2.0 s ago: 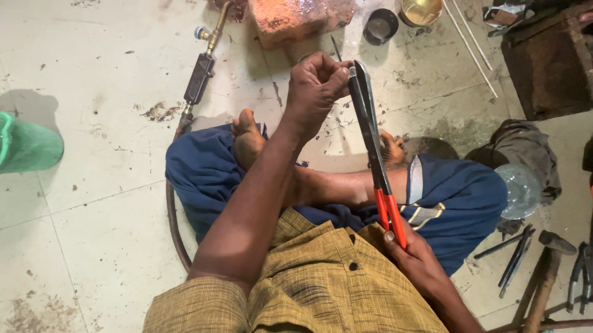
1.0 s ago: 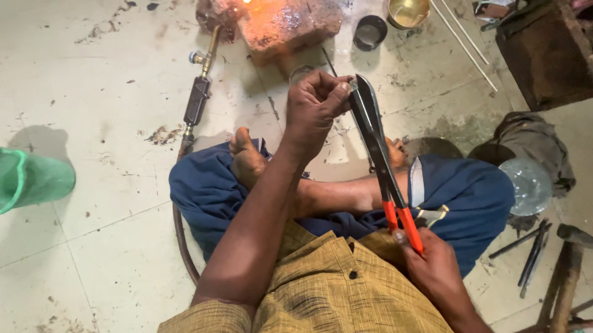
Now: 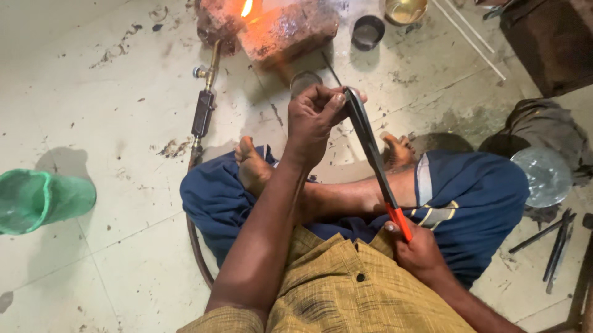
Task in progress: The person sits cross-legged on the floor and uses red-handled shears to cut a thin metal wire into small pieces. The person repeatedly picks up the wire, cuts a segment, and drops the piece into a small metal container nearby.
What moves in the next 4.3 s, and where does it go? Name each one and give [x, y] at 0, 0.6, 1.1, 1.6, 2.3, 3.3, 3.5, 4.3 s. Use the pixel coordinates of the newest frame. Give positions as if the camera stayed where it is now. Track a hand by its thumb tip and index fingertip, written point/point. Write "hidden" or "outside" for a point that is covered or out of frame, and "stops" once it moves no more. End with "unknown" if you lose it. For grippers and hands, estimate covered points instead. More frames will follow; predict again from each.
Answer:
red-handled metal shears: [377, 168] [387, 171] [381, 170] [376, 172] [382, 174] [378, 174] [379, 175] [408, 178]
left hand: [340, 94]/[341, 98] [344, 96]/[345, 98] [344, 99]/[346, 104] [336, 99]/[337, 104] [339, 103]/[339, 107] [343, 104]/[343, 106] [343, 102]/[342, 105] [329, 113]/[327, 116]
right hand: [386, 222]/[389, 224] [409, 238]/[407, 224] [393, 233]/[390, 221] [387, 228]/[391, 220] [413, 250]/[402, 221] [386, 231]/[389, 224] [388, 231]/[390, 221] [414, 234]/[413, 224]

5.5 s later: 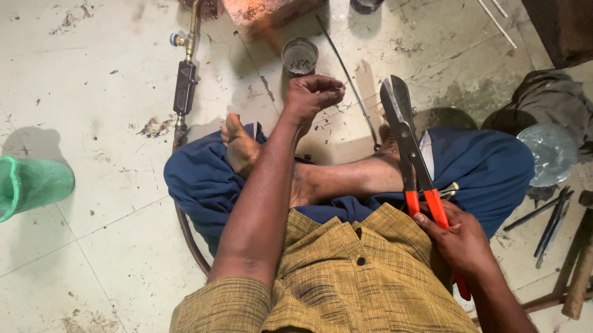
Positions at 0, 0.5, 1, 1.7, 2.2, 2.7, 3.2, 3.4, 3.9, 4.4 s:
red-handled metal shears: [413, 165] [414, 164] [416, 163] [416, 163] [424, 146] [404, 145] [419, 147] stops
left hand: [339, 93]/[338, 84] [339, 93]/[341, 86] [342, 92]/[344, 84] [338, 82]/[339, 80] [336, 89]/[344, 81] [328, 89]/[331, 83] [316, 84]/[321, 69] [320, 75]/[327, 64] [308, 85]/[310, 87] [312, 96]/[311, 98]
right hand: [417, 215]/[417, 208] [418, 214]/[420, 205] [420, 216]/[421, 207] [421, 215]/[420, 203] [426, 213]/[423, 196] [407, 201]/[405, 190] [417, 198]/[410, 191] stops

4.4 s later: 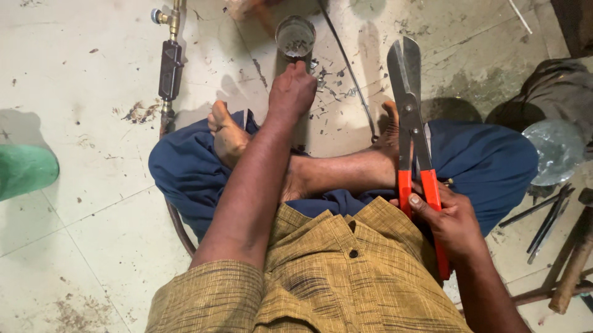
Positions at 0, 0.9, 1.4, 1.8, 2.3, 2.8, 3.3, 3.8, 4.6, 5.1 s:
red-handled metal shears: [414, 143] [411, 144] [410, 145] [394, 147] [378, 147] [367, 146] [370, 145] [364, 144] [376, 148] [373, 149]
small thin metal strip: hidden hidden hidden hidden [302, 63] [316, 62] [323, 65] [321, 63] [336, 74] [333, 76]
left hand: [306, 85]/[305, 86] [307, 85]/[314, 76] [315, 85]/[321, 78] [319, 72]/[321, 73] [298, 62]/[302, 61] [304, 60]/[300, 67] [314, 62]/[311, 70] [311, 60]/[309, 68] [328, 72]/[325, 82] [323, 75]/[321, 82]
right hand: [411, 198]/[405, 189] [410, 195]/[403, 192] [408, 198]/[402, 193] [399, 211]/[397, 198] [387, 210]/[385, 198] [381, 210]/[374, 201] [370, 200]/[372, 205] [367, 202]/[376, 194] [381, 205]/[378, 206] [391, 218]/[401, 213]

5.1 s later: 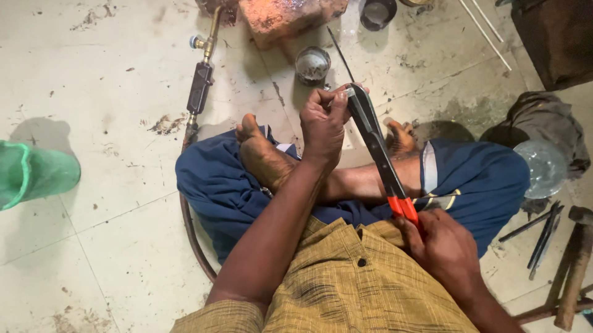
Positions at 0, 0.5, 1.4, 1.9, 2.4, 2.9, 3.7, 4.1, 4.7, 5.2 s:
red-handled metal shears: [382, 162] [385, 164] [383, 170] [382, 167] [377, 166] [386, 167] [396, 165] [393, 165] [382, 166] [393, 170]
small thin metal strip: [349, 93] [354, 94] [353, 101] [354, 101] [350, 102] [351, 93] [351, 78] [353, 79] [347, 86] [348, 88]
left hand: [341, 92]/[339, 98] [348, 95]/[346, 100] [346, 104]/[347, 107] [349, 102]/[348, 106] [347, 101]/[345, 105] [336, 84]/[333, 93] [343, 82]/[342, 86] [343, 81]/[343, 87] [340, 85]/[339, 90] [342, 88]/[340, 94]
right hand: [401, 226]/[410, 222] [396, 222]/[398, 219] [405, 233]/[404, 223] [396, 223]/[394, 219] [383, 220]/[388, 219] [418, 249]/[407, 216] [434, 253]/[423, 233] [424, 258]/[417, 237] [412, 253]/[406, 231] [438, 260]/[440, 249]

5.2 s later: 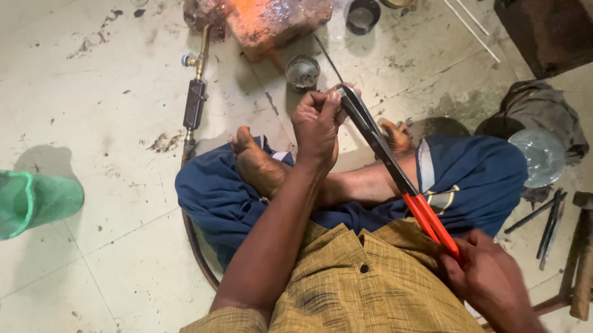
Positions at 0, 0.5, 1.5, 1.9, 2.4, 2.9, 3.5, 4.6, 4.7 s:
red-handled metal shears: [395, 170] [390, 172] [381, 170] [394, 176] [387, 170] [387, 169] [391, 169] [378, 161] [378, 161]
small thin metal strip: [340, 93] [342, 97] [343, 100] [344, 107] [346, 98] [344, 103] [341, 103] [331, 91] [332, 91]
left hand: [334, 93]/[332, 99] [338, 94]/[337, 104] [338, 102]/[337, 106] [342, 106]/[339, 112] [341, 99]/[340, 104] [342, 104]/[341, 109] [342, 102]/[338, 107] [322, 92]/[323, 97] [323, 93]/[322, 99]
right hand: [447, 260]/[449, 248] [427, 253]/[423, 232] [416, 247]/[410, 229] [440, 254]/[448, 244] [418, 243]/[414, 225] [423, 237]/[411, 223] [434, 234]/[435, 224] [404, 224]/[394, 213] [404, 225]/[394, 209]

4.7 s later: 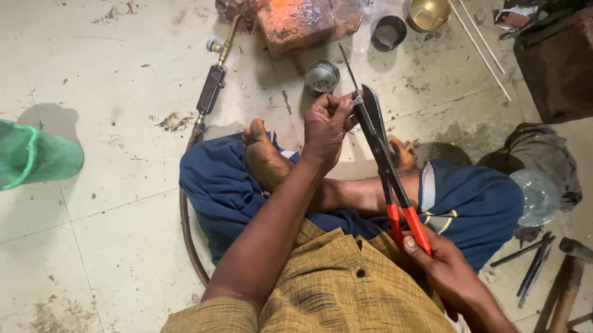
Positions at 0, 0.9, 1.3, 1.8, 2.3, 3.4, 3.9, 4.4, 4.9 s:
small thin metal strip: [357, 101] [362, 105] [355, 105] [359, 106] [357, 110] [345, 116] [352, 112] stops
left hand: [347, 101]/[346, 107] [356, 102]/[353, 109] [349, 103]/[348, 110] [351, 104]/[347, 111] [353, 110]/[350, 116] [345, 117]/[341, 122] [347, 115]/[345, 121] [353, 119]/[350, 125] [350, 120]/[347, 124]
right hand: [405, 241]/[396, 225] [385, 235]/[385, 234] [400, 239]/[402, 226] [406, 234]/[409, 225] [390, 229]/[384, 222] [403, 239]/[416, 239] [410, 240]/[410, 228] [392, 236]/[390, 236] [405, 237]/[415, 235]

